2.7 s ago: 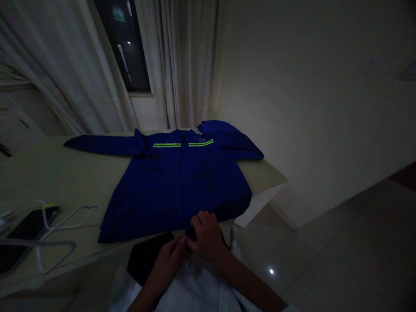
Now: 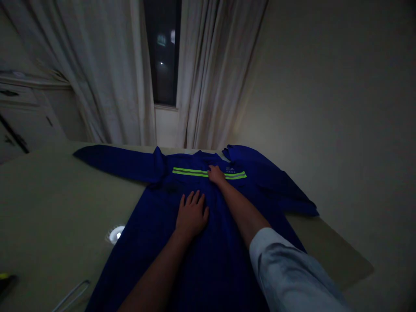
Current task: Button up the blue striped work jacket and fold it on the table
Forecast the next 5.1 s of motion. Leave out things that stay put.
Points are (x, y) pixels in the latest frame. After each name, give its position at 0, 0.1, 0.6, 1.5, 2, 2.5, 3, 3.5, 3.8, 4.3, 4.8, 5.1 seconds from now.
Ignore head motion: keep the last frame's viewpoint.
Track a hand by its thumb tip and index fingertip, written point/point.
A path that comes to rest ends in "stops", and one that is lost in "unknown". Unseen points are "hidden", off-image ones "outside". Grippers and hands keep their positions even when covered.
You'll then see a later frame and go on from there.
blue striped work jacket: (205, 221) (204, 221) (204, 225) (207, 229) (207, 228) (208, 234) (217, 250) (220, 264) (222, 265) (225, 271) stops
left hand: (207, 207)/(205, 195) (207, 207)/(205, 195) (207, 207)/(205, 195) (211, 209)/(208, 196) (212, 202)/(212, 191) (217, 199)/(212, 189) (232, 224)/(232, 207) outside outside outside outside outside
right hand: (209, 171)/(209, 168) (209, 169)/(209, 167) (212, 172)/(211, 171) (216, 193)/(216, 193) (214, 195)/(214, 194) (225, 235)/(226, 235) outside outside outside outside outside outside

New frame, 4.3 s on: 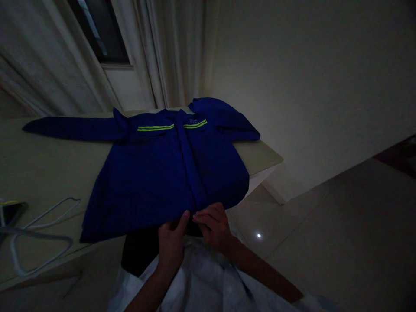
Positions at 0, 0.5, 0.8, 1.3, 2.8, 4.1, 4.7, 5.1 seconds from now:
left hand: (190, 212)/(188, 220) (190, 212)/(188, 216) (193, 216)/(191, 228) (190, 215)/(187, 229) (193, 213)/(188, 226) (192, 214)/(189, 218) (189, 215)/(188, 220) (191, 215)/(188, 223)
right hand: (198, 219)/(192, 221) (197, 219)/(193, 221) (196, 218)/(194, 218) (195, 222)/(191, 218) (197, 215)/(195, 213) (200, 220)/(196, 215) stops

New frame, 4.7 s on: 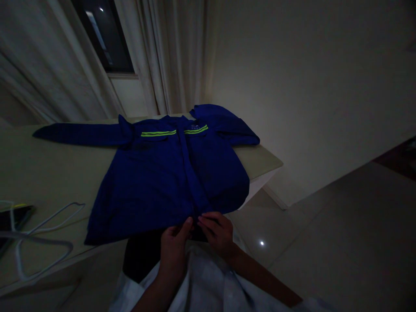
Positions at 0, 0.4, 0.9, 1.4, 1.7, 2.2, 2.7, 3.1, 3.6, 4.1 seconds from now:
left hand: (191, 218)/(189, 224) (193, 218)/(190, 227) (193, 219)/(189, 229) (192, 218)/(187, 230) (193, 217)/(188, 227) (193, 220)/(188, 230) (193, 222)/(187, 234) (195, 223)/(193, 235) (193, 220)/(193, 234) (189, 218)/(188, 235)
right hand: (201, 224)/(197, 218) (200, 225)/(198, 220) (200, 226)/(197, 220) (199, 228)/(196, 222) (200, 228)/(196, 222) (199, 223)/(196, 220) (197, 223)/(195, 221) (198, 220)/(196, 220) (191, 216)/(193, 213) (195, 222)/(195, 218)

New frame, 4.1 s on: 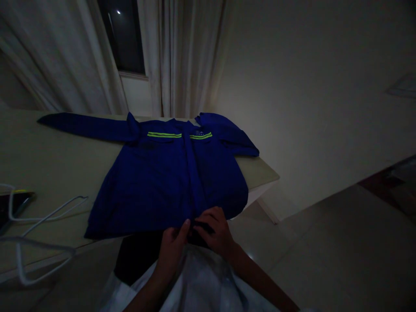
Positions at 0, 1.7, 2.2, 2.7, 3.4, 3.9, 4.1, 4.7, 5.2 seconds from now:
right hand: (196, 225)/(196, 222) (186, 140)/(186, 140) (183, 133)/(185, 133) (180, 151)/(180, 144) (197, 224)/(199, 216) (200, 239)/(197, 223) (201, 234)/(201, 219) (203, 210)/(199, 206) (195, 224)/(195, 219)

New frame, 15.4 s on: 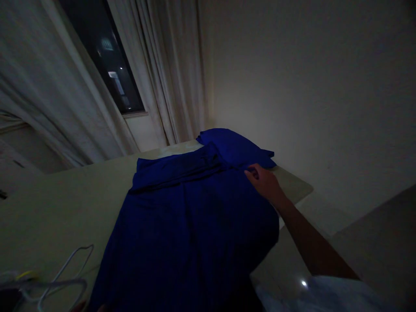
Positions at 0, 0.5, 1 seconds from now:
blue striped work jacket: (187, 221) (191, 220) (174, 186)
right hand: (246, 171)/(247, 169) (274, 225)/(282, 210) (261, 128)/(259, 127)

